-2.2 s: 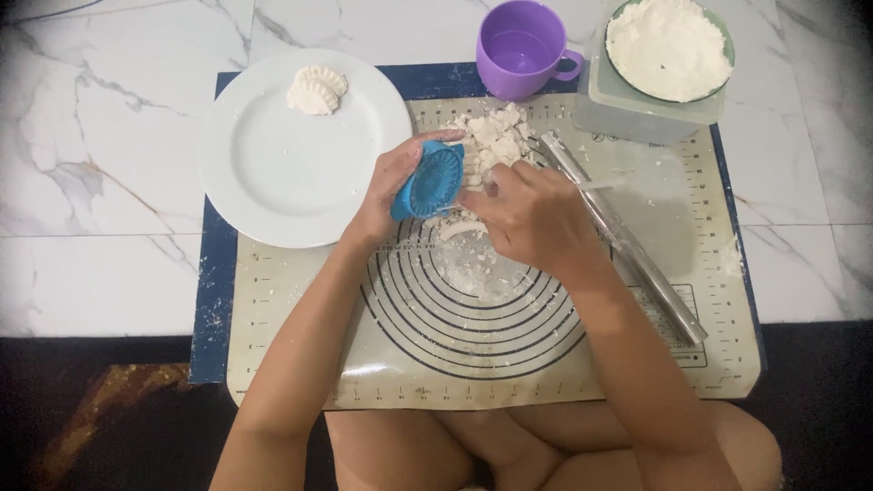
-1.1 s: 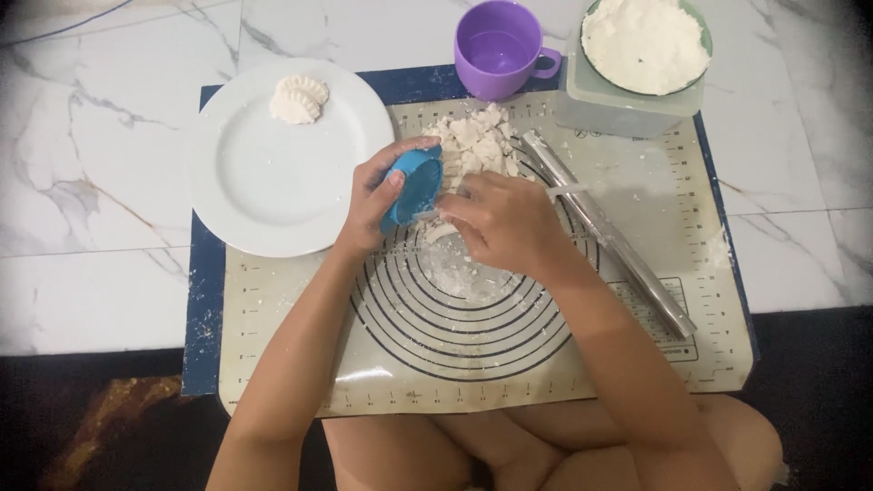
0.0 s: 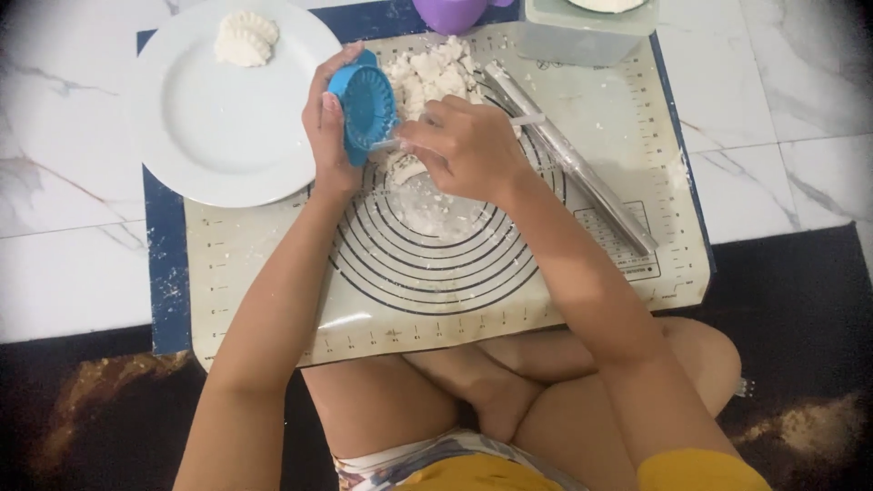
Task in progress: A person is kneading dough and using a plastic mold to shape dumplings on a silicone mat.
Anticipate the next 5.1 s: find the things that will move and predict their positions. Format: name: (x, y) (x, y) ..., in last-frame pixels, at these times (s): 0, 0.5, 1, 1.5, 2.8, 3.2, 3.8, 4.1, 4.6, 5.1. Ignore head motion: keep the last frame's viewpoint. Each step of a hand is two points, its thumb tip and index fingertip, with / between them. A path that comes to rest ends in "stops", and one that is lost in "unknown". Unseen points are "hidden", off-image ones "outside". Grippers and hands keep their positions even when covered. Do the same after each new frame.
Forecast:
blue plastic dumpling mold: (363, 106) (360, 113) (378, 125) (380, 129) (375, 122) (376, 123) (372, 125) (373, 125) (375, 124) (344, 101)
clear plastic knife: (461, 132) (466, 124) (465, 128) (472, 132) (476, 136) (477, 140) (474, 143) (476, 142) (478, 142) (472, 132)
left hand: (329, 98)/(359, 53) (324, 103)/(359, 61) (365, 141)/(388, 87) (372, 148)/(389, 93) (374, 145)/(389, 90) (381, 145)/(390, 89) (358, 136)/(380, 87) (364, 140)/(382, 89) (372, 141)/(387, 90) (317, 110)/(339, 52)
right hand: (415, 142)/(401, 131) (427, 121)/(415, 121) (409, 148)/(424, 124) (418, 161)/(433, 132) (415, 148)/(445, 124) (413, 149)/(444, 130) (410, 157)/(433, 149) (410, 161)/(432, 151) (404, 162)/(431, 149) (425, 130)/(444, 119)

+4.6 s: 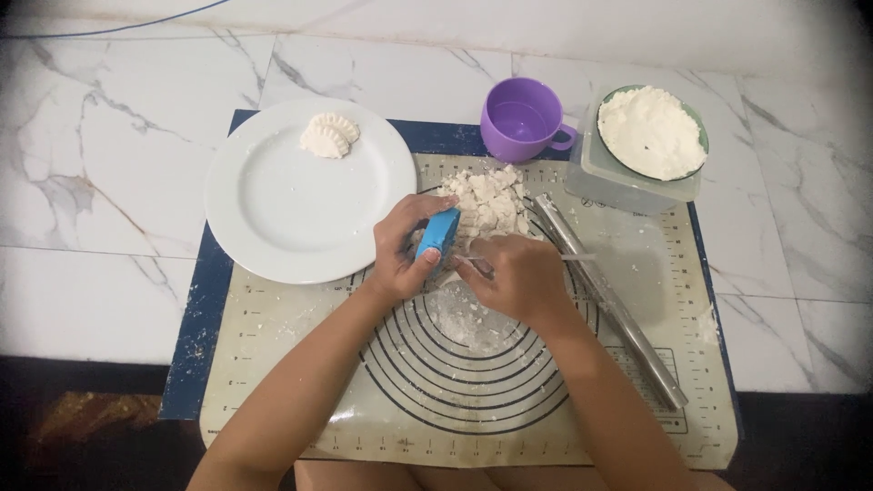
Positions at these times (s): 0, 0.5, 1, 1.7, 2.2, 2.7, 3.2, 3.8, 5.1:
blue plastic dumpling mold: (438, 236) (414, 213) (378, 182) (385, 183) (384, 191) (385, 192) (384, 195) stops
clear plastic knife: (521, 258) (518, 248) (583, 205) (600, 264) stops
pile of crumbly dough scraps: (486, 209) (486, 209) (486, 209) (485, 221) (482, 226) (482, 229) (478, 231) (475, 238) (465, 240)
left hand: (436, 254)/(451, 206) (392, 221)/(415, 169) (368, 171)/(359, 149) (400, 178)/(354, 159) (371, 170)/(356, 165) (367, 173)/(353, 164) (373, 177)/(360, 168) (374, 176)/(367, 169) (396, 238)/(412, 155)
right hand: (450, 265)/(475, 255) (473, 239)/(491, 231) (572, 207)/(590, 204) (413, 248)/(437, 191) (417, 256)/(439, 201) (420, 261)/(443, 205) (419, 264)/(438, 205) (414, 296)/(432, 240) (442, 264)/(456, 196)

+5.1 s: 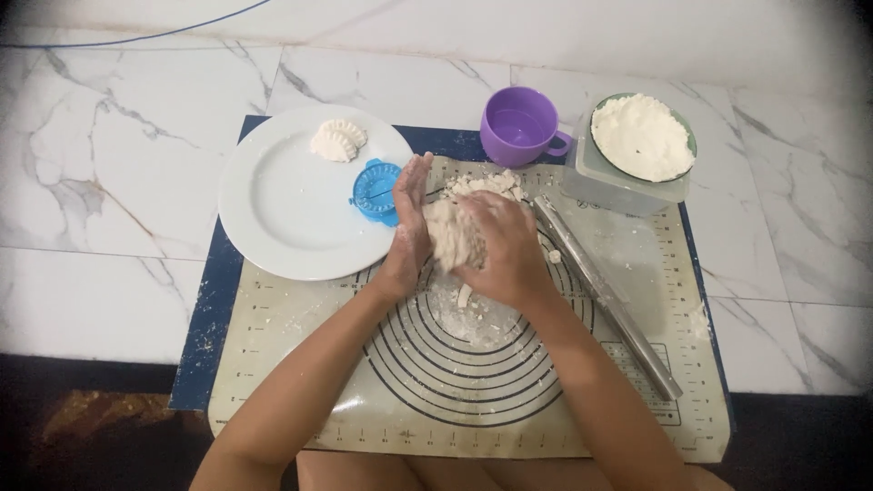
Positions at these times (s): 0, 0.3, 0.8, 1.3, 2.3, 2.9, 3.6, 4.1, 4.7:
pile of crumbly dough scraps: (464, 226) (471, 212) (474, 213) (472, 211) (471, 213) stops
left hand: (398, 232)/(413, 156) (457, 214)/(453, 177) (462, 217)/(464, 194) (447, 198)/(442, 196) (445, 196)/(438, 197) (460, 210)/(456, 210) (404, 182)/(401, 146) (450, 201)/(442, 195) (430, 189)/(428, 189)
right hand: (441, 262)/(455, 195) (460, 230)/(479, 194) (472, 223)/(477, 199) (471, 222)/(476, 199) (469, 223)/(476, 200) (467, 225)/(474, 201) stops

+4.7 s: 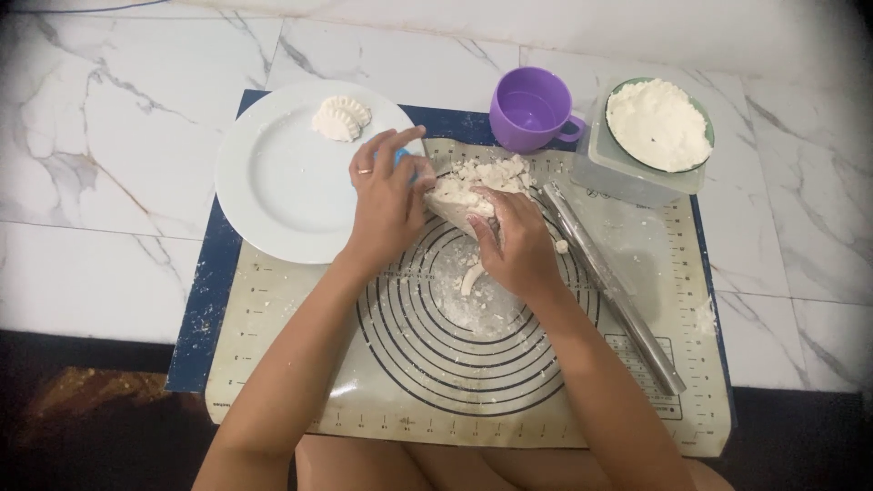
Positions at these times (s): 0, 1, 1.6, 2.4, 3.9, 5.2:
pile of crumbly dough scraps: (469, 198) (468, 197) (466, 198) (473, 192) (491, 202) (495, 200)
left hand: (434, 173)/(432, 173) (432, 175)/(432, 175) (247, 131)/(229, 125) (434, 181)/(423, 144) (485, 241)/(466, 159) (476, 225)/(469, 159)
right hand: (468, 216)/(475, 193) (463, 220)/(472, 194) (465, 217)/(471, 193) (465, 203)/(486, 170) (484, 198)/(503, 181) (587, 169)/(553, 206)

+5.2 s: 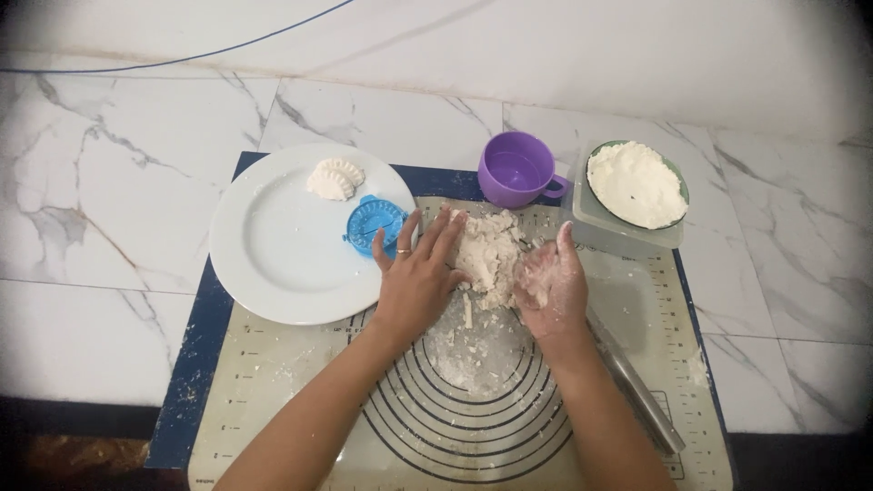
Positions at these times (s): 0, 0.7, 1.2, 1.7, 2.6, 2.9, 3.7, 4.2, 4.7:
small lump of dough: (537, 281) (550, 273) (551, 270) (550, 273) (535, 276) (541, 274) (532, 274) (541, 269) (524, 271)
left hand: (469, 277)/(461, 215) (481, 326)/(461, 221) (471, 303)/(452, 218) (452, 283)/(458, 215) (466, 299)/(444, 216) (470, 283)/(449, 214) (484, 295)/(471, 220) (464, 288)/(473, 220) (447, 265)/(458, 222)
right hand: (574, 224)/(543, 260) (578, 234)/(564, 277) (576, 235)/(558, 281) (571, 235)/(551, 281) (548, 236)/(525, 288) (552, 234)/(529, 286) (550, 232)/(529, 285) (554, 231)/(539, 278) (526, 230)/(516, 280)

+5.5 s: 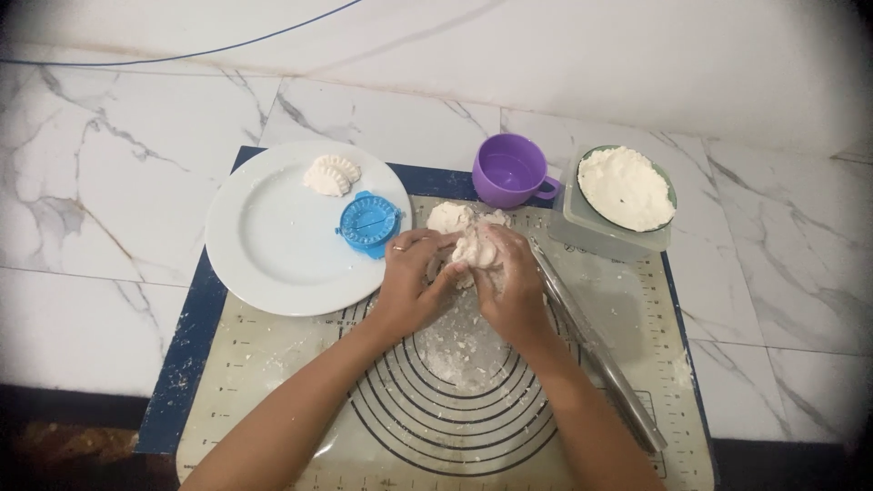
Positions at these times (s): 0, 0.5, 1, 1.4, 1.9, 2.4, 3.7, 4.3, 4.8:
pile of crumbly dough scraps: (464, 229) (464, 226) (464, 226) (464, 226) (464, 226) (464, 226) (469, 243) stops
small lump of dough: (476, 250) (466, 254) (465, 261) (466, 261) (466, 260) (468, 261) (513, 270) (538, 273) (538, 272)
left hand: (468, 263)/(453, 256) (452, 254)/(447, 251) (453, 252)/(451, 254) (451, 252)/(457, 258) (452, 251)/(457, 261) (449, 246)/(459, 261) (466, 259)/(458, 251) stops
right hand: (468, 262)/(479, 230) (463, 269)/(471, 241) (456, 276)/(468, 251) (456, 275)/(469, 252) (458, 274)/(469, 250) (456, 275)/(467, 252) (526, 227)/(509, 244) (558, 232)/(543, 274) (558, 234)/(543, 273)

